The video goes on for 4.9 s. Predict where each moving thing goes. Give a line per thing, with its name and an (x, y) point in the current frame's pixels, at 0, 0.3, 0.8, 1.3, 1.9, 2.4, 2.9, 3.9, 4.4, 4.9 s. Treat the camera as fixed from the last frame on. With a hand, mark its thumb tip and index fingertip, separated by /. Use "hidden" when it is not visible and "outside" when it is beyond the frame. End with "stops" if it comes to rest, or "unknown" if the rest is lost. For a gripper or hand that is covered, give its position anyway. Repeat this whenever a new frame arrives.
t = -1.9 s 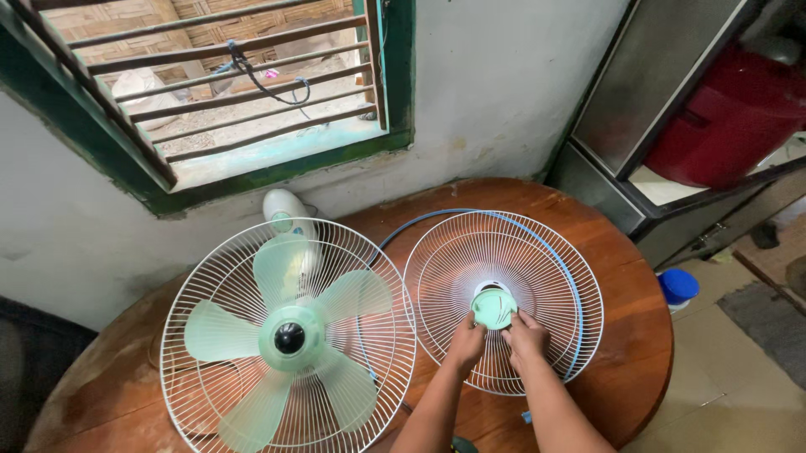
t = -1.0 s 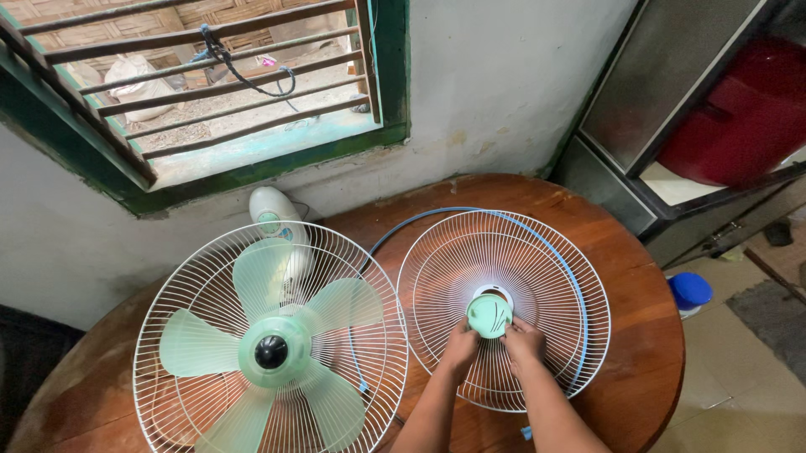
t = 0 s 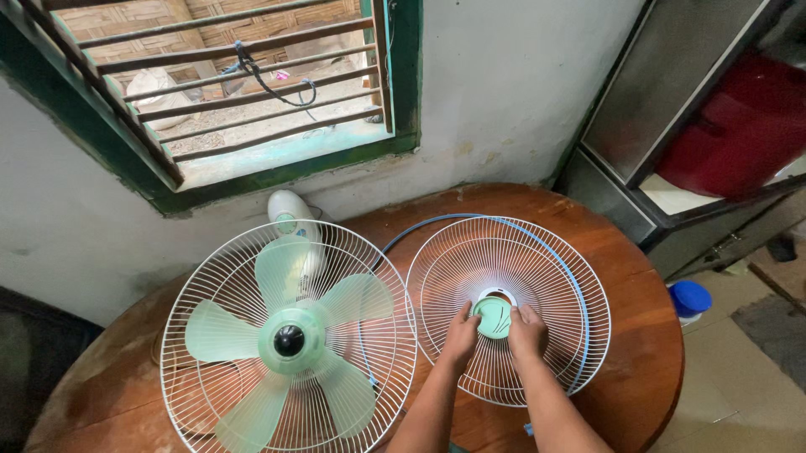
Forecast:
left hand: (478, 317)/(469, 302) (469, 312)/(462, 295) (420, 307)/(416, 286) (360, 299)/(361, 278) (307, 297)/(307, 275) (268, 312)/(271, 291) (253, 321)/(256, 298) (283, 341)/(279, 308) (314, 348)/(289, 310) (321, 359)/(286, 310)
right hand: (514, 308)/(523, 304) (504, 300)/(512, 296) (466, 297)/(474, 289) (428, 288)/(439, 280) (394, 275)/(405, 266) (374, 281)/(385, 272) (357, 285)/(370, 276) (337, 295)/(350, 282) (323, 310)/(331, 291) (304, 330)/(311, 307)

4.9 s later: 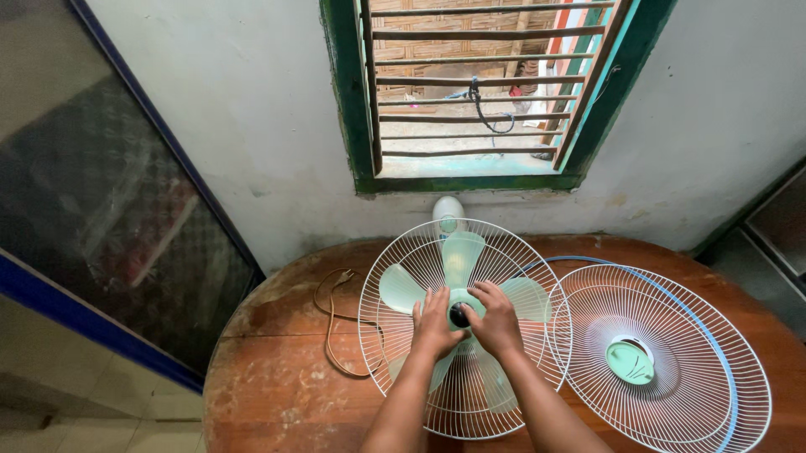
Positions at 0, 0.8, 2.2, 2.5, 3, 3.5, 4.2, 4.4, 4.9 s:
right hand: (464, 306)/(471, 290) (454, 326)/(463, 300) (459, 326)/(456, 304) (458, 326)/(455, 301) (456, 327)/(466, 295) (454, 325)/(465, 302) (457, 324)/(462, 301) (460, 326)/(465, 300) (466, 329)/(455, 303)

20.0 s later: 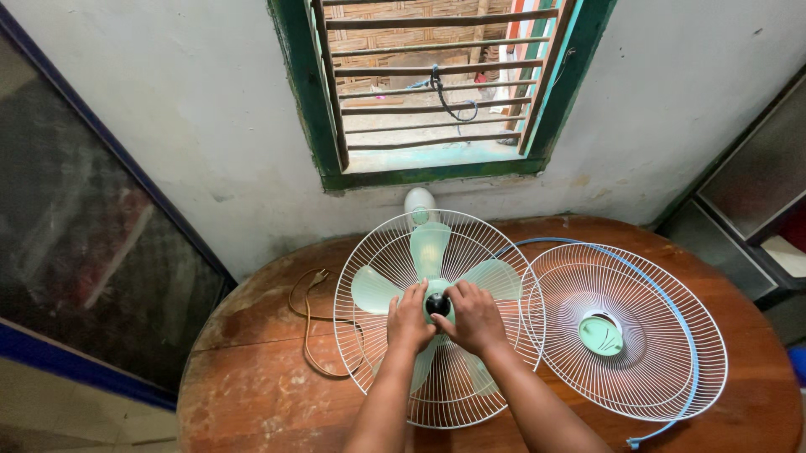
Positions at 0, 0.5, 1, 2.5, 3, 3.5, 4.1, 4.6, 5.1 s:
right hand: (436, 318)/(448, 297) (438, 320)/(432, 290) (437, 319)/(450, 297) (439, 320)/(429, 285) (439, 319)/(432, 290) (433, 317)/(440, 292) (436, 329)/(423, 308) (434, 319)/(430, 291) (433, 317)/(445, 295)

